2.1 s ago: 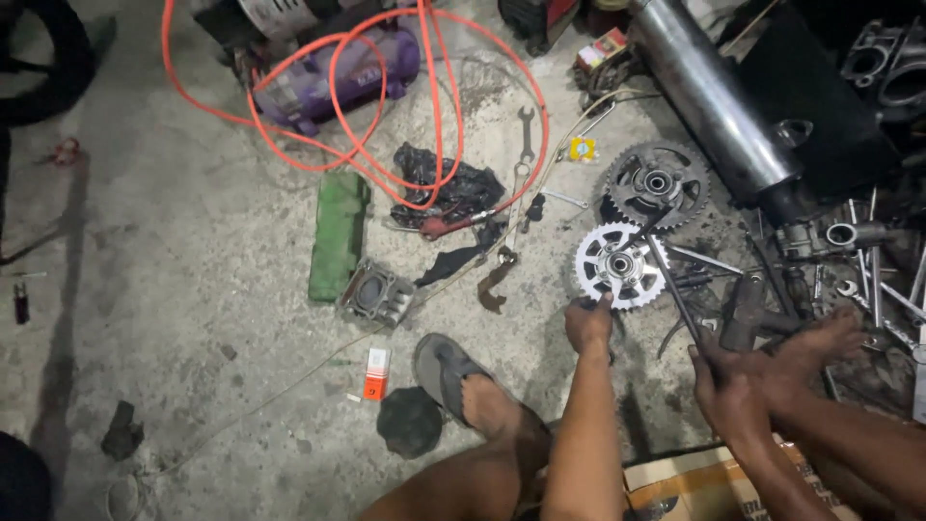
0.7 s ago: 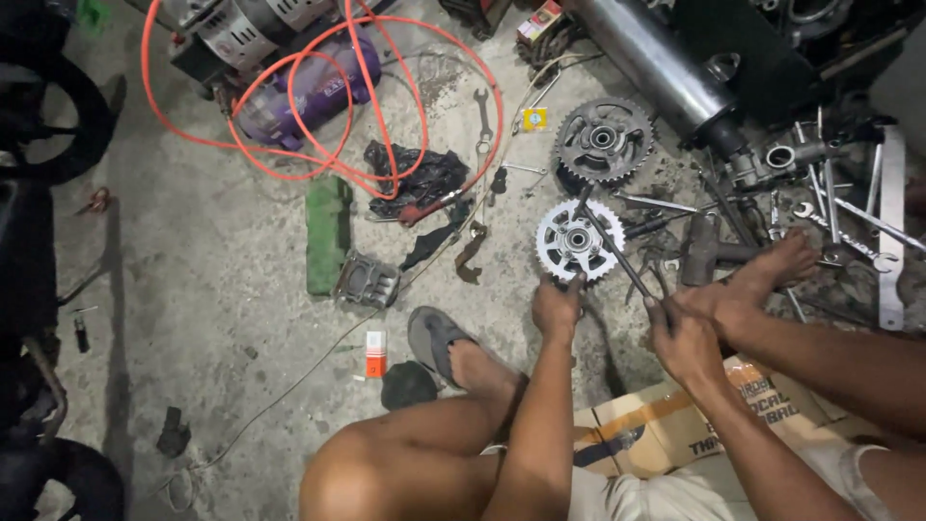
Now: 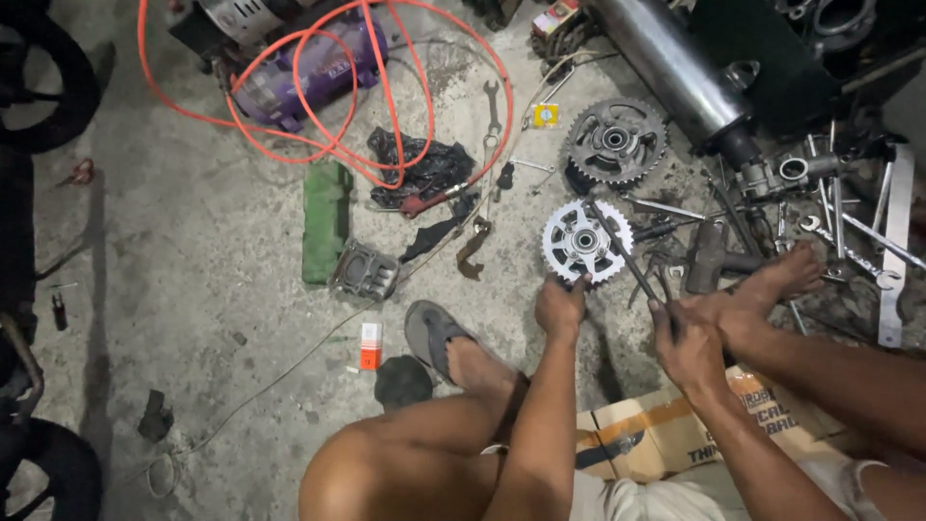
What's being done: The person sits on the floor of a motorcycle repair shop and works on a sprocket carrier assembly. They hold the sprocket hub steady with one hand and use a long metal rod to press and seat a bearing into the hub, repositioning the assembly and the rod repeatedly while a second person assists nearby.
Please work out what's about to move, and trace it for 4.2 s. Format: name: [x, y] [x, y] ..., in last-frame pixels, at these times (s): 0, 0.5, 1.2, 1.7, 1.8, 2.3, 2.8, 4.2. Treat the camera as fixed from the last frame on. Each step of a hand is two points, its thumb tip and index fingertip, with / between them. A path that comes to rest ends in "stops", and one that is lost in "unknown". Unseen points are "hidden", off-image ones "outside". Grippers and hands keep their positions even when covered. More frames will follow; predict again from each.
long T-shaped metal rod: [629, 263] [631, 266] [636, 260] [635, 256] [636, 256] [636, 257] [625, 261] [609, 288]
left hand: [591, 278]/[563, 278] [589, 277]/[565, 280] [588, 276]/[564, 283] [587, 276]/[563, 281] [587, 276]/[562, 280] [585, 278]/[562, 285] [572, 279]/[558, 280] [541, 269]/[537, 273]
right hand: [656, 309]/[662, 317] [656, 308]/[662, 310] [661, 302]/[666, 309] [661, 304]/[671, 304] [660, 302]/[669, 307] [659, 303]/[667, 311] [653, 308]/[662, 307] [638, 327]/[646, 335]

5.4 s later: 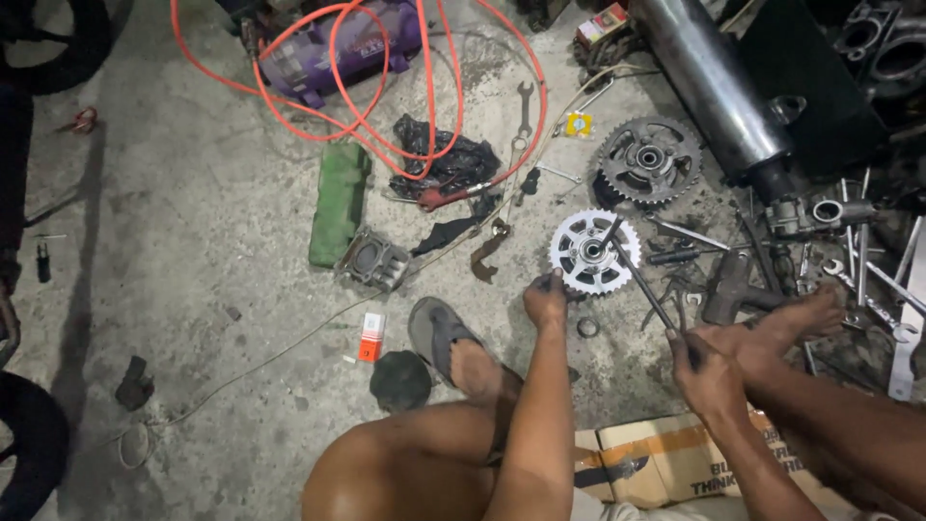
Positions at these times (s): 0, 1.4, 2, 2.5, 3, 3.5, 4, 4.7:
right hand: [673, 334]/[681, 332] [665, 332]/[673, 339] [674, 335]/[679, 342] [675, 341]/[683, 336] [679, 343]/[689, 341] [668, 339]/[678, 346] [666, 337]/[676, 335] [659, 334]/[663, 338]

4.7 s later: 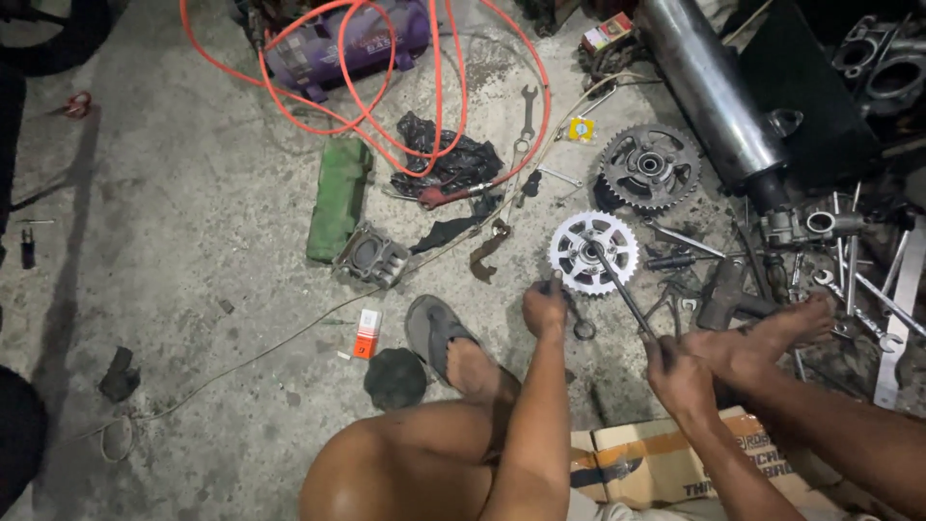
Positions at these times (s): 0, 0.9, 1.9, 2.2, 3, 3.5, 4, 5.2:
bright silver sprocket with hub: [593, 252] [592, 249] [589, 249] [587, 248] [589, 249] [585, 251] [584, 258] [568, 263]
long T-shaped metal rod: [627, 295] [633, 300] [622, 291] [623, 287] [626, 284] [632, 290] [641, 288] [704, 273]
right hand: [649, 340]/[652, 343] [652, 340]/[658, 341] [646, 342]/[650, 341] [645, 343]/[649, 346] [648, 333]/[656, 333] [656, 346]/[660, 350] [656, 338]/[661, 340] [696, 333]/[688, 357]

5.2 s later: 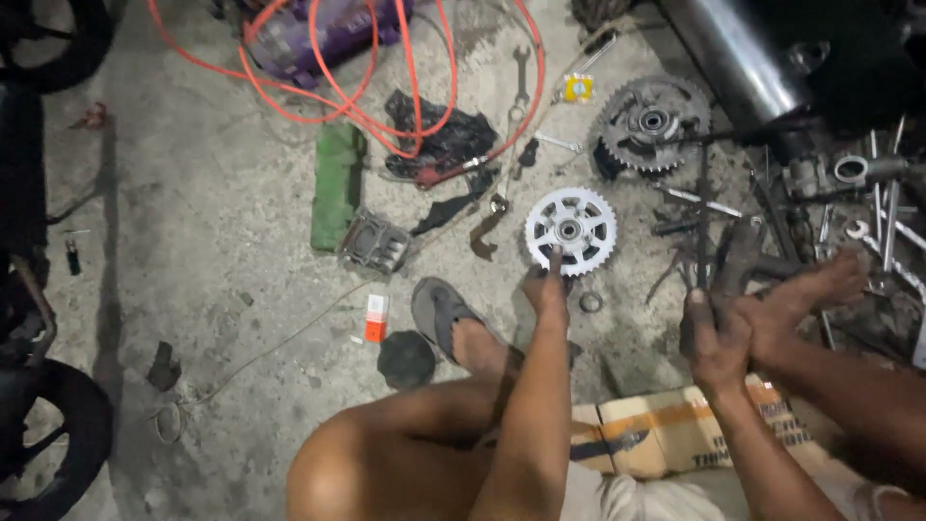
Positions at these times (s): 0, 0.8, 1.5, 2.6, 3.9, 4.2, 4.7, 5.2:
bright silver sprocket with hub: [570, 232] [563, 241] [557, 222] [572, 257] stops
long T-shaped metal rod: [703, 232] [669, 254] [679, 254] [624, 281] [618, 292] [610, 299] [617, 302] [640, 287]
left hand: [558, 248]/[552, 258] [570, 275]/[537, 256] [530, 222]/[528, 221] [544, 254]/[537, 263] stops
right hand: [697, 295]/[690, 321] [664, 304]/[669, 308] [672, 300]/[672, 318] [647, 323]/[642, 335] [642, 327]/[645, 326] [636, 332]/[642, 332] [636, 328]/[640, 326] [668, 340]/[664, 348]

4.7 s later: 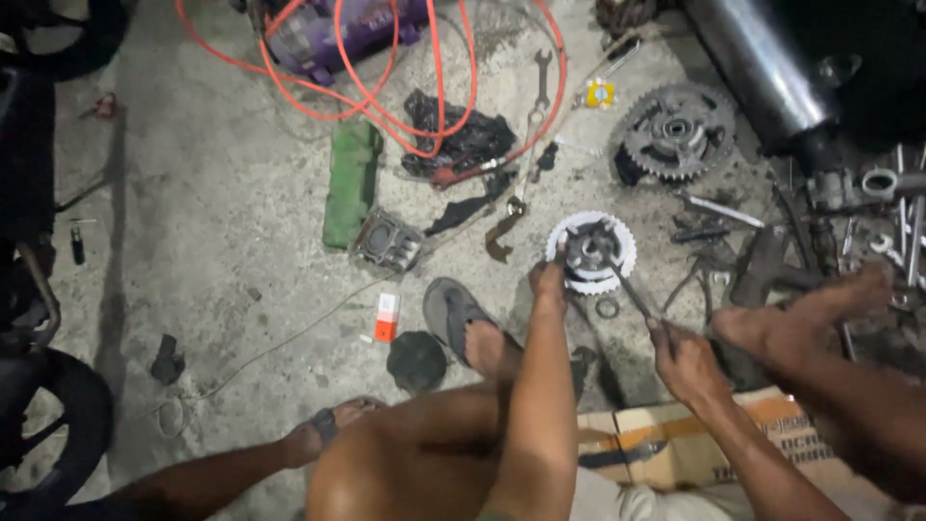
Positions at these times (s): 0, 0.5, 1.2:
long T-shaped metal rod: [632, 297] [657, 282] [653, 283]
right hand: [652, 324]/[656, 322] [686, 337]/[681, 345] [683, 330]/[679, 342]

